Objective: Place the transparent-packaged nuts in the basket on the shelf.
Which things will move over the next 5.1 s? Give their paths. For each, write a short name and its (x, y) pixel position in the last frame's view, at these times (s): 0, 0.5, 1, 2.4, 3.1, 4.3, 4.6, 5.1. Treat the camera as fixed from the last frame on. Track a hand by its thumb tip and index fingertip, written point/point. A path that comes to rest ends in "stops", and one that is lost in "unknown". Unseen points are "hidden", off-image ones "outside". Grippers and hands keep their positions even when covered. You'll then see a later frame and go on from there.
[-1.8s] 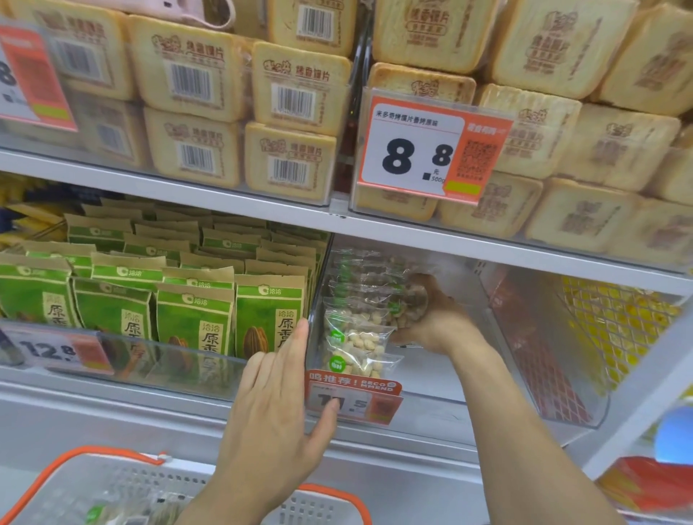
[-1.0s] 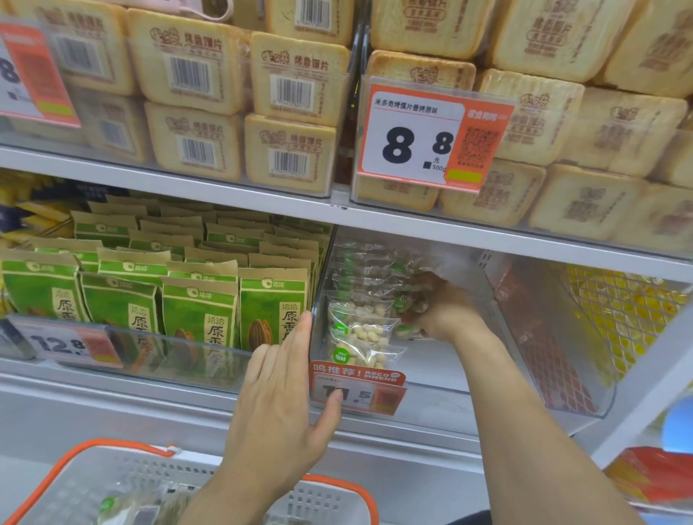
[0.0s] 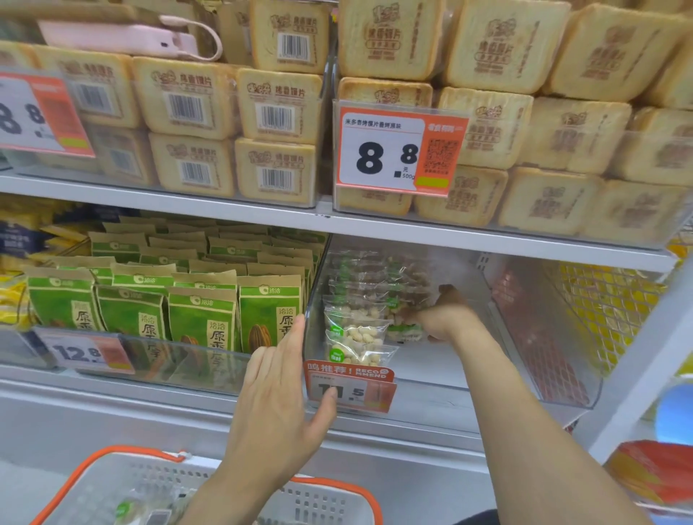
clear peanut packets with green labels: hidden hidden hidden outside (184, 468) (425, 299) (438, 331) (411, 337)
left hand: (335, 388)/(300, 313) (294, 431)/(282, 415) outside outside (203, 492)/(186, 435) (359, 373)/(327, 286) (366, 376)/(326, 302) (360, 379)/(311, 298)
right hand: (395, 311)/(435, 294) (349, 342)/(350, 326) outside outside/(262, 511) (208, 485)/(220, 424) (418, 340)/(422, 266) (428, 354)/(435, 299) (398, 351)/(436, 304)

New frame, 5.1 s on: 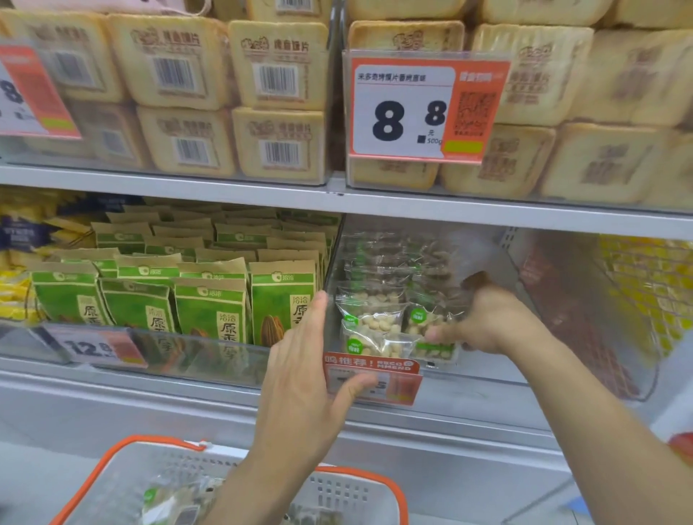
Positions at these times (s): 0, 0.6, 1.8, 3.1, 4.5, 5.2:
clear peanut packets with green labels: (435, 325) (429, 326) (420, 315) (420, 315) hidden hidden
clear peanut packets with green labels: hidden hidden hidden outside (330, 418) (468, 328)
left hand: (382, 373)/(326, 286) (380, 374)/(325, 291) outside/(168, 509) outside (327, 483)/(309, 377) (382, 372)/(322, 299)
right hand: (420, 340)/(460, 288) (413, 345)/(450, 292) outside/(290, 523) outside outside/(310, 368) (474, 375)/(462, 302)

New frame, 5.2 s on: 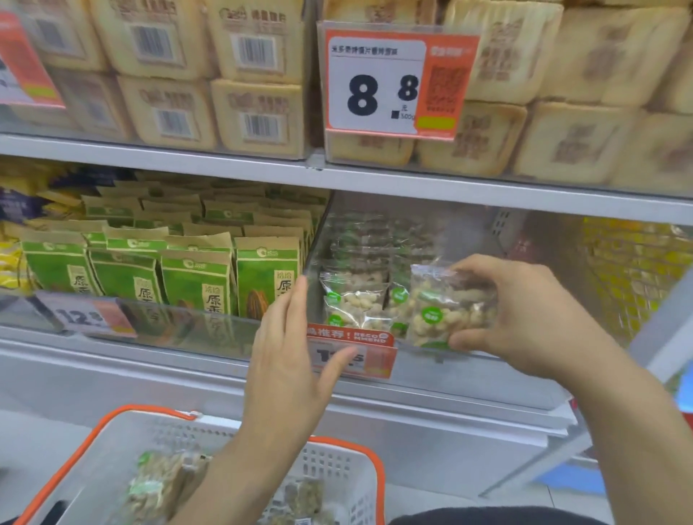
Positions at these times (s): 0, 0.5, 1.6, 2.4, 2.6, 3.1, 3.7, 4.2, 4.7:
clear peanut packets with green labels: (449, 308) (436, 317) (421, 330) stops
clear peanut packets with green labels: hidden hidden hidden hidden hidden (217, 511) outside (99, 487) (147, 474)
left hand: (358, 344)/(304, 274) (345, 346)/(302, 275) (349, 349)/(301, 278) outside outside outside outside outside/(62, 475) (159, 495)/(138, 438)
right hand: (446, 349)/(439, 280) (427, 340)/(433, 288) (408, 333)/(427, 296) (264, 503)/(274, 484) outside/(266, 488) outside/(247, 505) outside (120, 503)/(149, 445) (154, 512)/(167, 427)

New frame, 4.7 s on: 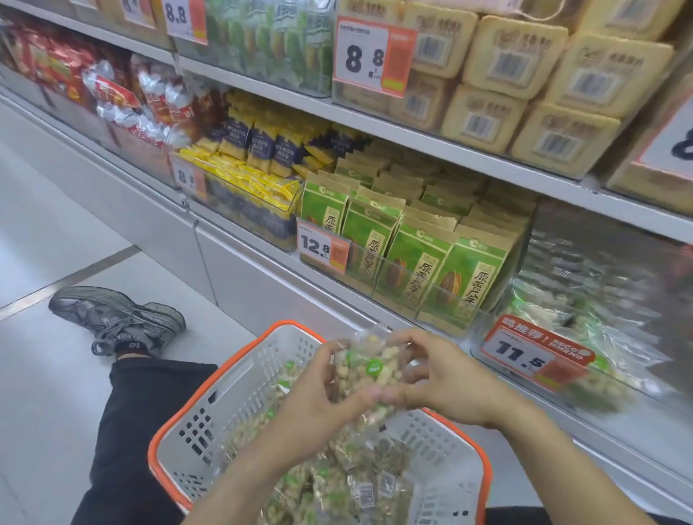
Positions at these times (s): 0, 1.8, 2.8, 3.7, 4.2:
clear peanut packets with green labels: (370, 373) (652, 310) (655, 310) hidden hidden
left hand: (382, 391)/(364, 347) (595, 378)/(566, 339) (616, 375)/(587, 335) (313, 429)/(306, 417) (309, 399)/(294, 372)
right hand: (377, 400)/(382, 348) (648, 313)/(676, 290) (678, 328)/outside (375, 473)/(388, 453) (370, 447)/(393, 453)

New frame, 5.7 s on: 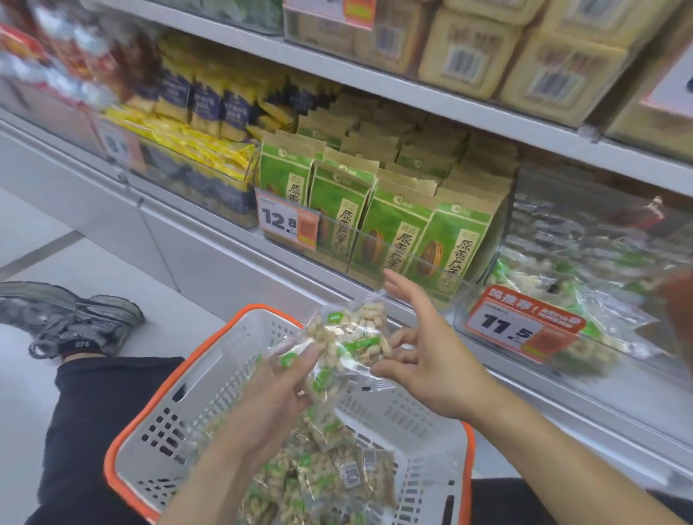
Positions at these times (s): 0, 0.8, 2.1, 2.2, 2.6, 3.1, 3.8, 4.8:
clear peanut packets with green labels: (341, 344) (437, 331) (640, 306) (641, 303) (636, 306) (631, 300) (657, 297) hidden
left hand: (321, 344)/(317, 347) (465, 346)/(444, 297) (542, 327)/(497, 240) (542, 327)/(496, 241) (540, 328)/(497, 241) (544, 327)/(502, 240) (306, 414)/(298, 398) (227, 421)/(205, 420)
right hand: (368, 364)/(378, 267) (467, 361)/(459, 266) (632, 304)/(642, 290) (627, 296)/(655, 288) (630, 307)/(647, 298) (635, 302)/(660, 294) (396, 385)/(398, 387) (241, 370)/(267, 377)

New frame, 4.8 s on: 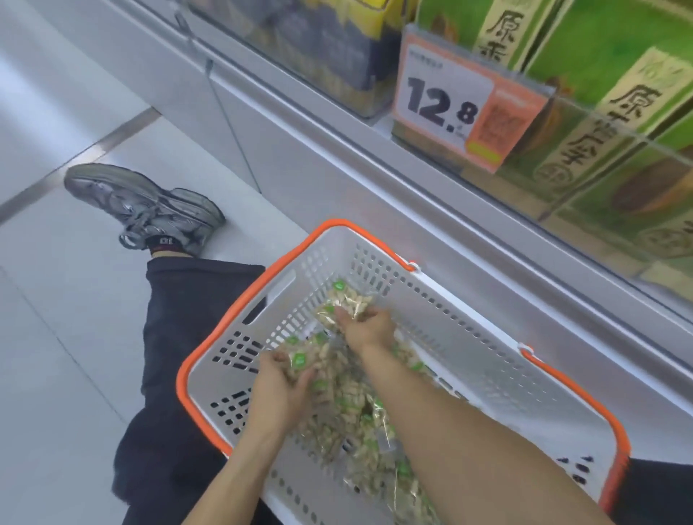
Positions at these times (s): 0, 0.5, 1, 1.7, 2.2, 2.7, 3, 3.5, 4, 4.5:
clear peanut packets with green labels: (327, 330) (339, 357) (660, 441) hidden hidden outside outside hidden hidden hidden
left hand: (316, 366)/(292, 359) (306, 354)/(275, 340) outside/(654, 369) unknown
right hand: (331, 305)/(358, 314) (391, 370)/(396, 353) (681, 500)/outside unknown

